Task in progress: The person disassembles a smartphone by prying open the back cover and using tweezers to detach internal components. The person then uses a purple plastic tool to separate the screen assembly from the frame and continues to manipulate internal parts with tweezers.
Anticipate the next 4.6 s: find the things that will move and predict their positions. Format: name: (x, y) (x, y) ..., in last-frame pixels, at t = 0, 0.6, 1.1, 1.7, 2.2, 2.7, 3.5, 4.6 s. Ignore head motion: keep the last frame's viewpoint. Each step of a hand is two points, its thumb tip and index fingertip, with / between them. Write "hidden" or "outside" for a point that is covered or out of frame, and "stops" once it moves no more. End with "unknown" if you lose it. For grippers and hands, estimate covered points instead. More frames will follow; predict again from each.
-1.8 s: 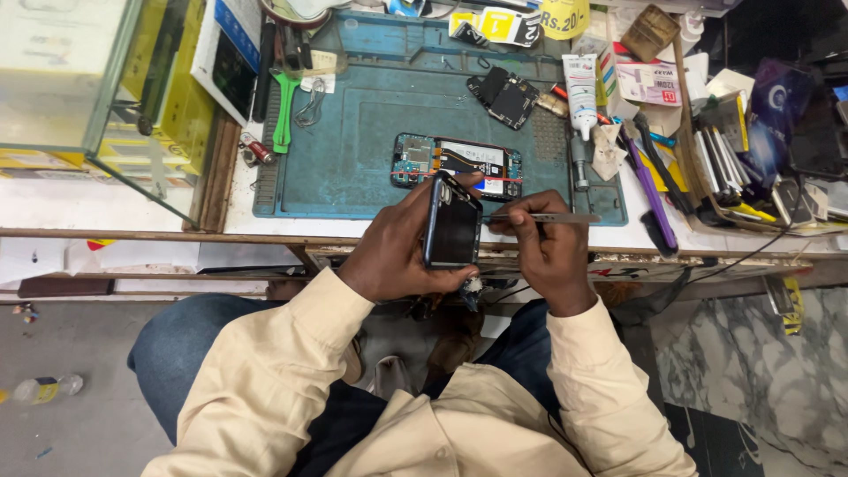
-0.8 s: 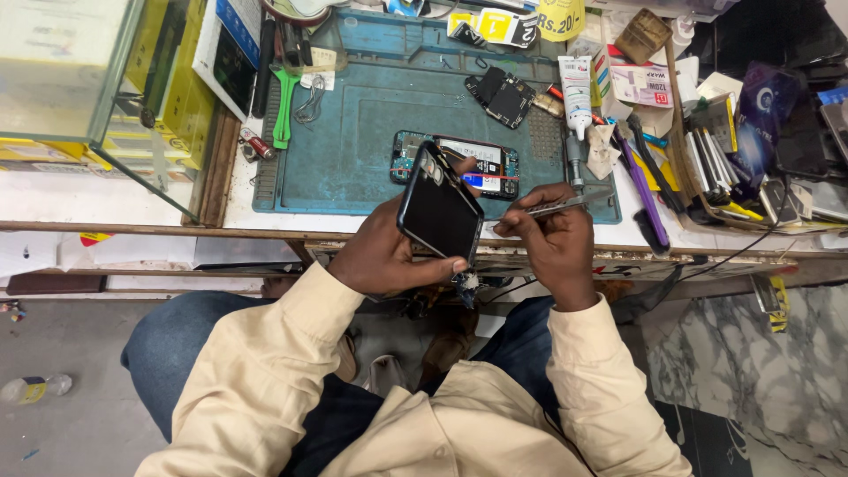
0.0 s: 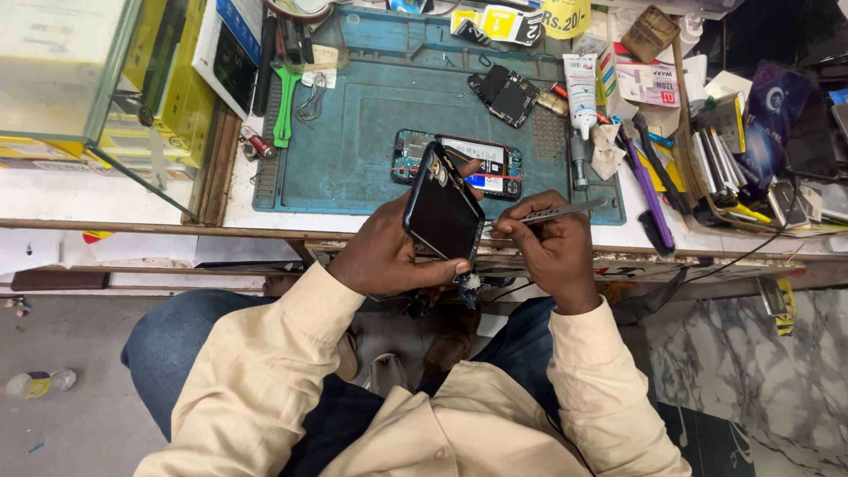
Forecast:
left hand: (461, 271)/(468, 202) (462, 273)/(469, 187) (459, 271)/(467, 196) (459, 271)/(467, 199) (462, 272)/(460, 225) (460, 273)/(464, 200) (463, 273)/(472, 190) (454, 268)/(461, 201)

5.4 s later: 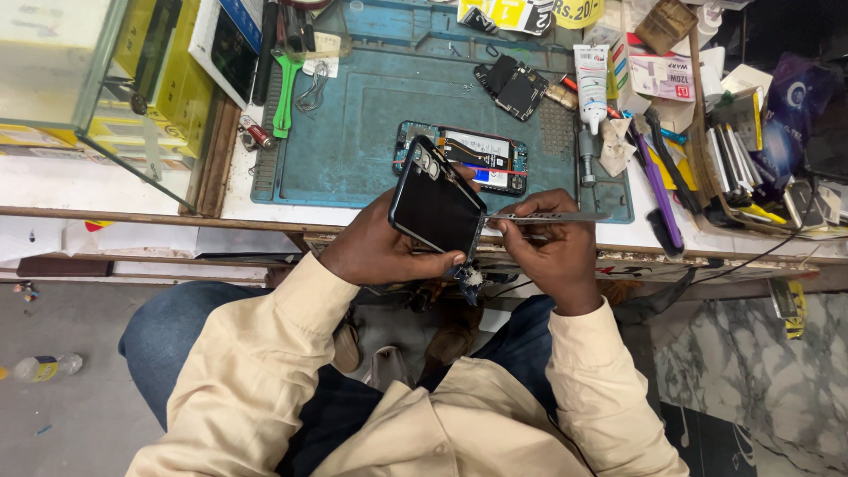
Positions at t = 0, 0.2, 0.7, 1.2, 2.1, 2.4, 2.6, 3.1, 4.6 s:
left hand: (455, 267)/(468, 200) (455, 267)/(466, 197) (457, 268)/(466, 199) (458, 270)/(468, 211) (464, 267)/(471, 200) (463, 267)/(470, 207) (463, 264)/(469, 213) (460, 264)/(473, 180) (463, 264)/(471, 203)

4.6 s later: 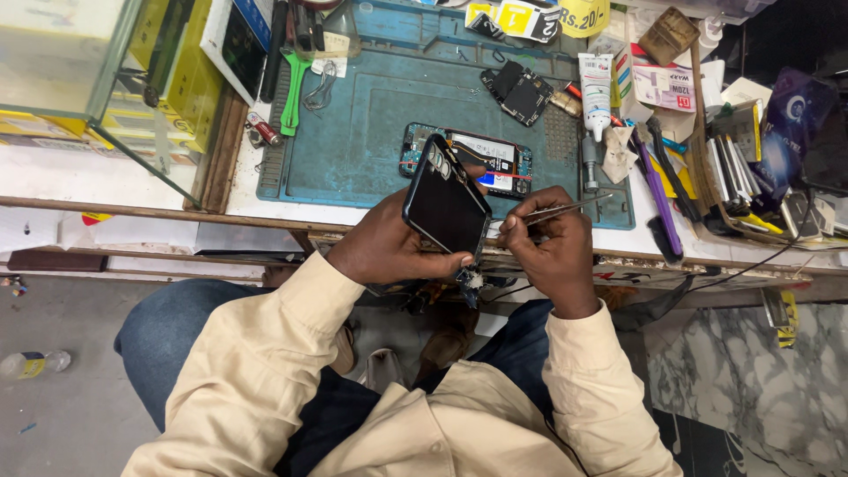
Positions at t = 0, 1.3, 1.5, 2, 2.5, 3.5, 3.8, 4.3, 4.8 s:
left hand: (466, 267)/(475, 206) (465, 270)/(478, 206) (464, 270)/(477, 182) (464, 269)/(477, 193) (463, 269)/(479, 195) (462, 271)/(477, 184) (462, 272)/(476, 184) (463, 268)/(476, 199) (464, 272)/(477, 185)

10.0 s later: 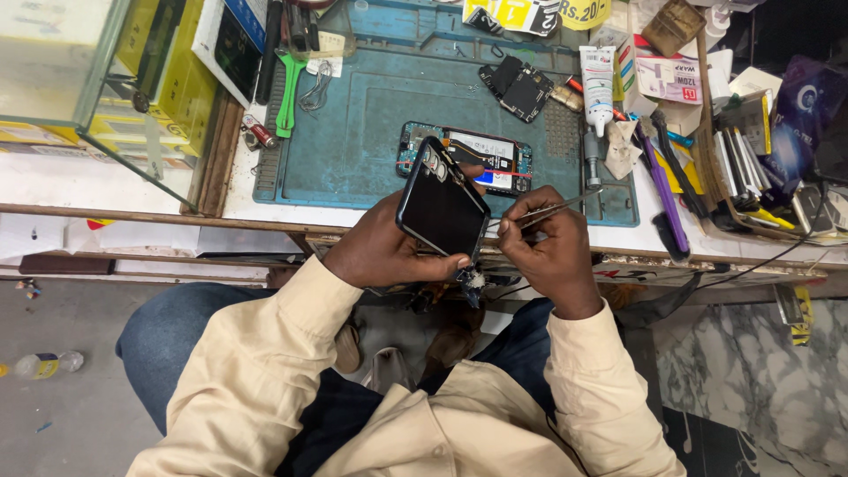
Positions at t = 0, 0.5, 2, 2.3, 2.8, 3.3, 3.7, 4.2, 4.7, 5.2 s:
black phone back cover: (443, 201) (443, 203) (463, 192) (465, 202) (457, 199) (454, 199) (444, 193) (445, 194) (445, 192) (445, 186)
metal tweezers: (546, 207) (569, 187) (564, 177) stops
purple plastic brush: (664, 191) (664, 191) (533, 266) (510, 273) (513, 270) (508, 286) (517, 272) (512, 274) (504, 281) (510, 265)
left hand: (462, 269)/(476, 192) (460, 270)/(472, 176) (466, 234)/(484, 207) (467, 241)/(475, 210) (460, 241)/(469, 207) (460, 237)/(476, 211) (452, 232)/(472, 206) (451, 234)/(469, 208) (454, 229)/(460, 211) (453, 223)/(448, 227)
right hand: (504, 225)/(514, 219) (539, 204)/(557, 169) (541, 289)/(537, 250) (523, 295)/(513, 258) (530, 292)/(515, 258) (517, 302)/(505, 269) (523, 288)/(515, 256) (516, 287)/(509, 258) (506, 299)/(496, 270) (515, 285)/(505, 260)

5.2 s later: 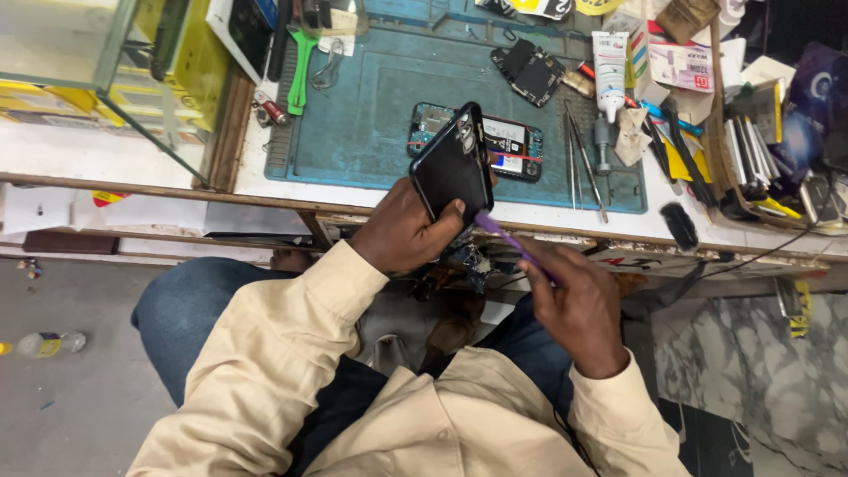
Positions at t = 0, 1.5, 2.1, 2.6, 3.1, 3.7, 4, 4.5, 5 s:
black phone back cover: (453, 170) (441, 179) (360, 132) (389, 142) (442, 167) (441, 169) (442, 170) (431, 165) (384, 137)
purple plastic brush: (517, 248) (563, 244) (539, 245) (481, 288) (516, 247) (503, 260) (485, 280) (517, 258) (485, 274)
left hand: (461, 207)/(455, 211) (458, 218)/(476, 162) (365, 149)/(402, 88) (403, 168)/(438, 112) (462, 204)/(478, 177) (457, 202)/(475, 180) (459, 200)/(476, 182) (448, 190)/(469, 159) (337, 105)/(411, 99)
right hand: (520, 269)/(511, 244) (559, 254)/(563, 229) (534, 256)/(539, 238) (495, 293)/(499, 278) (512, 261)/(522, 254) (507, 273)/(512, 262) (500, 281)/(502, 268) (519, 273)/(522, 258) (477, 285)/(488, 273)

